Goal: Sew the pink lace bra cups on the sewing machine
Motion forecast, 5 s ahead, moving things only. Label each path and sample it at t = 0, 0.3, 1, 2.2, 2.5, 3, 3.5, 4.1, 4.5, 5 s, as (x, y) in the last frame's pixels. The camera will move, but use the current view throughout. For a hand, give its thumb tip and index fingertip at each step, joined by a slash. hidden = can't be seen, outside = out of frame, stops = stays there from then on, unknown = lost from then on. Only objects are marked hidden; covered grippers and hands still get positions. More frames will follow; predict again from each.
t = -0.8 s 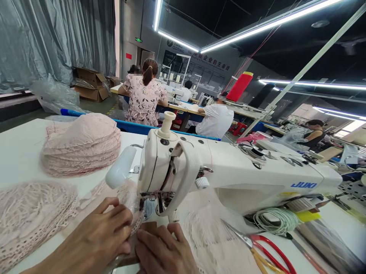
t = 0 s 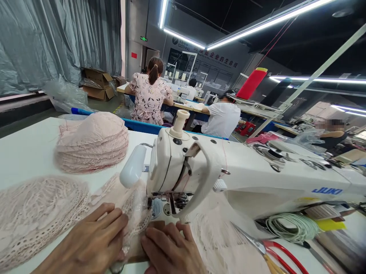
pink lace bra cup: (121, 205) (119, 211) (118, 211) (128, 201) (127, 200) (125, 198) (121, 191) (117, 189) (120, 209) (116, 217)
left hand: (133, 229)/(123, 249) (119, 234)/(125, 247) (113, 255)/(122, 255) (146, 243)/(143, 229) (147, 246)/(144, 234) (145, 240)/(144, 232) (145, 224)/(148, 218) (146, 236)/(149, 212) (149, 256)/(150, 226) (137, 259)/(148, 227)
right hand: outside/(145, 238) (140, 271)/(144, 237) (139, 268)/(144, 236) outside/(145, 240) (147, 266)/(151, 223) (140, 267)/(150, 228) (138, 273)/(150, 222) (147, 268)/(150, 220) (158, 250)/(160, 231) (149, 266)/(151, 231)

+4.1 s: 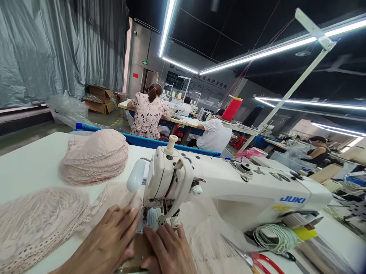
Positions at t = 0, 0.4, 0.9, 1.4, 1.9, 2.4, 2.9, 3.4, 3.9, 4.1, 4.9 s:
pink lace bra cup: (117, 199) (120, 217) (115, 226) (121, 223) (118, 227) (116, 226) (117, 227) (121, 220) (122, 211) (124, 213) (126, 223)
left hand: (141, 246)/(144, 223) (144, 260)/(145, 233) (131, 270)/(143, 237) (140, 247)/(142, 227) (149, 273)/(142, 264) (136, 254)/(140, 266) (151, 267)/(143, 262) (151, 260)/(147, 256) (151, 253)/(151, 232) (150, 257)/(144, 252) unknown
right hand: (143, 267)/(146, 228) (152, 253)/(154, 240) (144, 267)/(146, 239) (141, 262)/(147, 231) (148, 263)/(148, 260) (151, 261)/(147, 264) (153, 260)/(148, 262) outside/(148, 242) (149, 256)/(148, 226) (151, 271)/(149, 240) outside/(152, 251)

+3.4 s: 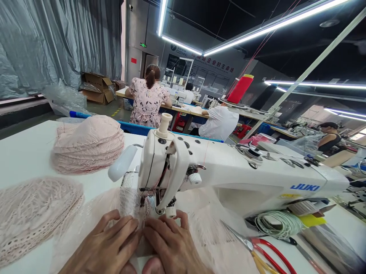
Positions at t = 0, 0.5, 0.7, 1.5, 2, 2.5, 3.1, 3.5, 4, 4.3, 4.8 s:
pink lace bra cup: (113, 209) (115, 200) (117, 202) (118, 212) (118, 207) (117, 196) (112, 190) outside outside outside outside
left hand: (145, 248)/(143, 243) (146, 241)/(147, 220) (145, 244)/(141, 239) unknown
right hand: outside/(143, 230) (142, 246)/(144, 214) (143, 262)/(144, 228) (144, 268)/(148, 239) (144, 266)/(147, 239) (146, 261)/(145, 231) (141, 259)/(143, 230) (150, 250)/(147, 257) (154, 254)/(143, 247) (153, 254)/(137, 251) (150, 257)/(140, 233)

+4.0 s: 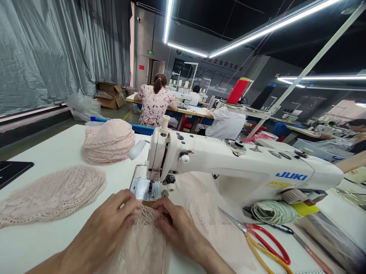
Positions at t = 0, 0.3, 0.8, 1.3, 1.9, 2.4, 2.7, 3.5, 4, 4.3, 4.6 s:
pink lace bra cup: (140, 244) (140, 246) (139, 241) (140, 235) (139, 244) (135, 225) (141, 221) (148, 205) (147, 202) stops
left hand: (132, 210)/(140, 215) (128, 224)/(132, 224) (136, 202)/(129, 215) (141, 200)/(134, 210) (143, 227)/(135, 228) (143, 196)/(142, 200) (136, 201)/(144, 206) (148, 219)/(148, 221) (136, 207)/(142, 220) (140, 214)/(147, 223) (139, 217)/(145, 223)
right hand: (160, 220)/(152, 214) (159, 221)/(148, 216) (158, 225)/(150, 207) (159, 219)/(150, 209) (145, 230)/(151, 219) (141, 228)/(147, 217) (135, 240)/(150, 216) (153, 218)/(153, 221) (153, 214)/(151, 218) (152, 222)/(152, 228) (152, 221)/(151, 227)

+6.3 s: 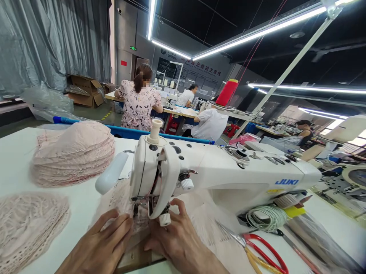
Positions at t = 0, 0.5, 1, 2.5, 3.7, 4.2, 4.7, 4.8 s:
pink lace bra cup: (123, 204) (123, 204) (121, 207) (112, 187) outside outside hidden hidden
left hand: (125, 236)/(135, 231) (115, 239)/(131, 236) (114, 241)/(129, 239) (125, 226)/(127, 202) outside unknown
right hand: (138, 241)/(149, 228) (138, 246)/(151, 236) (137, 245)/(143, 234) (129, 249)/(139, 230) outside outside unknown

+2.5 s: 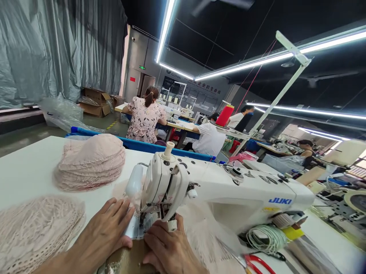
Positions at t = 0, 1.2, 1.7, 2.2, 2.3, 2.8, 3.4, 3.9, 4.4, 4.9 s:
pink lace bra cup: (123, 194) outside outside hidden hidden hidden hidden hidden hidden hidden
left hand: (131, 234)/(134, 210) outside outside unknown
right hand: (138, 253)/(147, 237) outside outside unknown

